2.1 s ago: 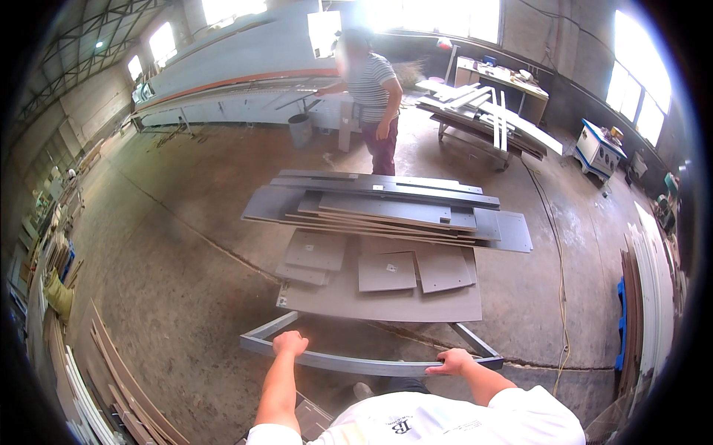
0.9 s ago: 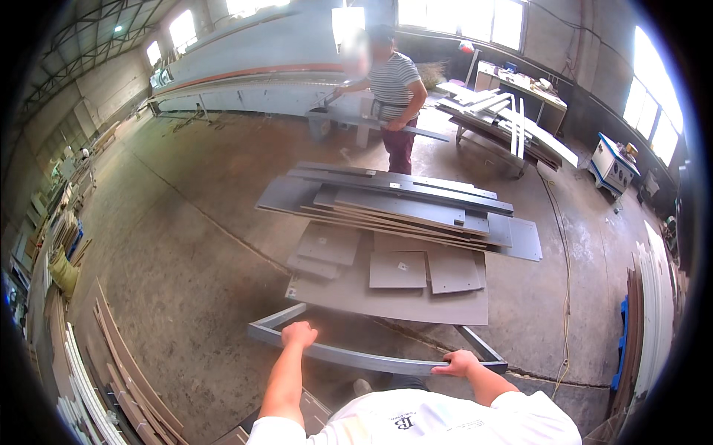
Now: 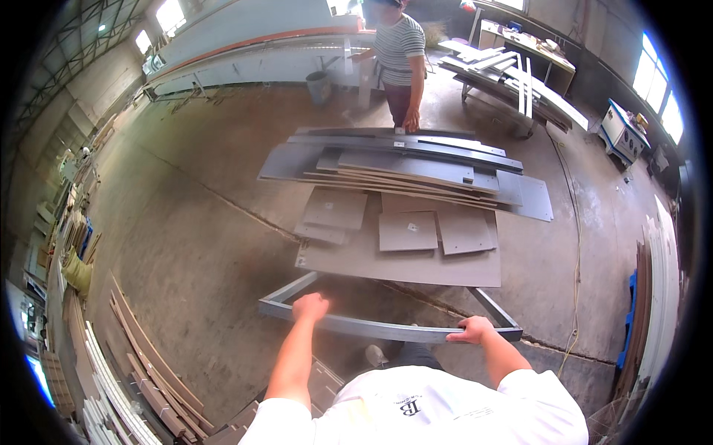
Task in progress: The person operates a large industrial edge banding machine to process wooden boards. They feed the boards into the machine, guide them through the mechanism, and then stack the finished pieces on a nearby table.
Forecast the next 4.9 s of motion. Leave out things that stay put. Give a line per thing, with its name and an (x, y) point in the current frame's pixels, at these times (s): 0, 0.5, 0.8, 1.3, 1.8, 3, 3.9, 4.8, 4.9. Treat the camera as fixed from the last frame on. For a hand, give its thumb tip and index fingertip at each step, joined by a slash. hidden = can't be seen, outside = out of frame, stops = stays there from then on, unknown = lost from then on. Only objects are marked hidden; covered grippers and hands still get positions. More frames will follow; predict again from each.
metal cart loaded with boards: (399, 208) (398, 210) (400, 210) (401, 211) (405, 212) (431, 229) (468, 246) (507, 221) (509, 219)
left hand: (324, 303)/(320, 303) (325, 303)/(322, 303) (326, 303)/(323, 304) (326, 304)/(323, 305) (327, 304)/(324, 306) (372, 352)/(366, 355) (423, 384)/(416, 387) (516, 358)/(509, 364) (518, 354)/(512, 360)
right hand: (448, 340)/(461, 328) (450, 340)/(463, 330) (451, 341)/(465, 331) (452, 340)/(465, 331) (453, 340)/(467, 331) (501, 332)/(509, 333) (541, 341)/(545, 339) (580, 276)/(581, 274) (580, 272)/(581, 270)

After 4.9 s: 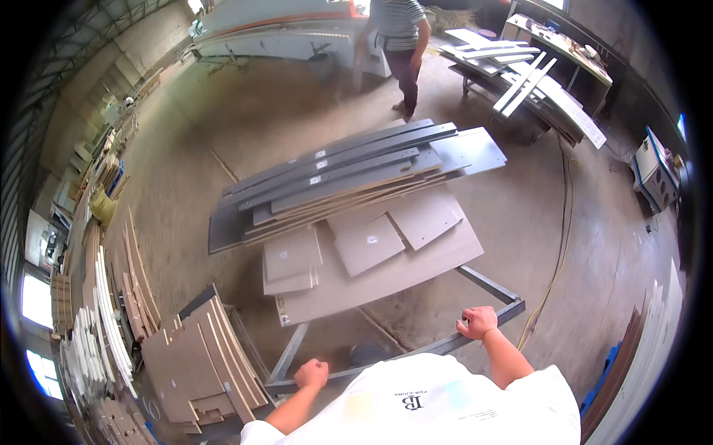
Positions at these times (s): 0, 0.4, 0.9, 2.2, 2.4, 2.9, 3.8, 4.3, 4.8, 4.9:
metal cart loaded with boards: (358, 222) (370, 198) (372, 173) (381, 126) (371, 121) (346, 108) (282, 105) (247, 110) (220, 114) (215, 116)
left hand: (322, 366)/(320, 368) (355, 348)/(352, 354) (396, 315)/(393, 324) (459, 221)/(459, 230) (450, 216)/(447, 225) (420, 202)/(421, 209) (318, 163)/(318, 166) (264, 160)/(263, 164) (221, 162)/(222, 168) (215, 164)/(216, 170)
right hand: (459, 323)/(466, 321) (481, 275)/(487, 274) (492, 222)/(498, 222) (479, 129)/(483, 129) (465, 118)/(470, 118) (432, 102)/(435, 102) (355, 90)/(359, 90) (309, 92)/(313, 92) (269, 101)/(273, 100) (263, 102)/(266, 102)

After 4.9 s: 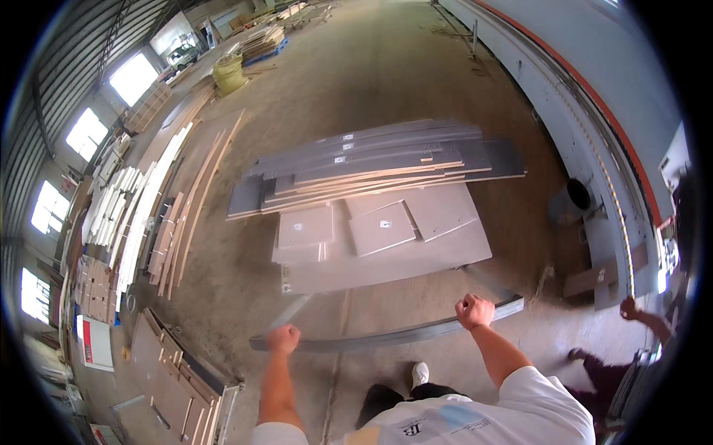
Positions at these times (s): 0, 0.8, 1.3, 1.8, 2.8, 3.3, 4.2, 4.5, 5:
metal cart loaded with boards: (373, 206) (330, 121) (336, 86) (337, 67) (349, 35) (351, 26) (356, 16) (357, 13) (361, 9)
left hand: (295, 329)/(291, 331) (272, 199)/(268, 203) (284, 144)/(282, 148) (295, 109)/(293, 111) (313, 62)/(310, 63) (321, 47)/(319, 48) (329, 31)/(327, 32) (334, 26)/(333, 27) (340, 20)/(338, 21)
right hand: (462, 302)/(467, 306) (398, 182)/(402, 186) (390, 128)/(393, 130) (383, 94)/(385, 96) (376, 49)/(378, 50) (375, 37)/(377, 38) (372, 22)/(373, 23) (374, 19)/(376, 20) (376, 14)/(377, 14)

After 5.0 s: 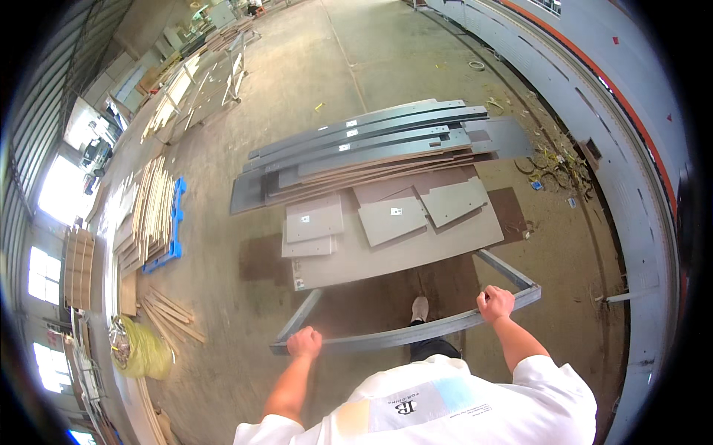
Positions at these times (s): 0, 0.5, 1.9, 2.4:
metal cart loaded with boards: (383, 197) (354, 121) (330, 37) (327, 31)
left hand: (317, 332)/(313, 335) (301, 220)/(298, 225) (295, 73)/(293, 75) (296, 56)/(294, 57)
right hand: (484, 294)/(488, 298) (432, 191)/(440, 195) (366, 56)/(370, 57) (362, 49)/(364, 48)

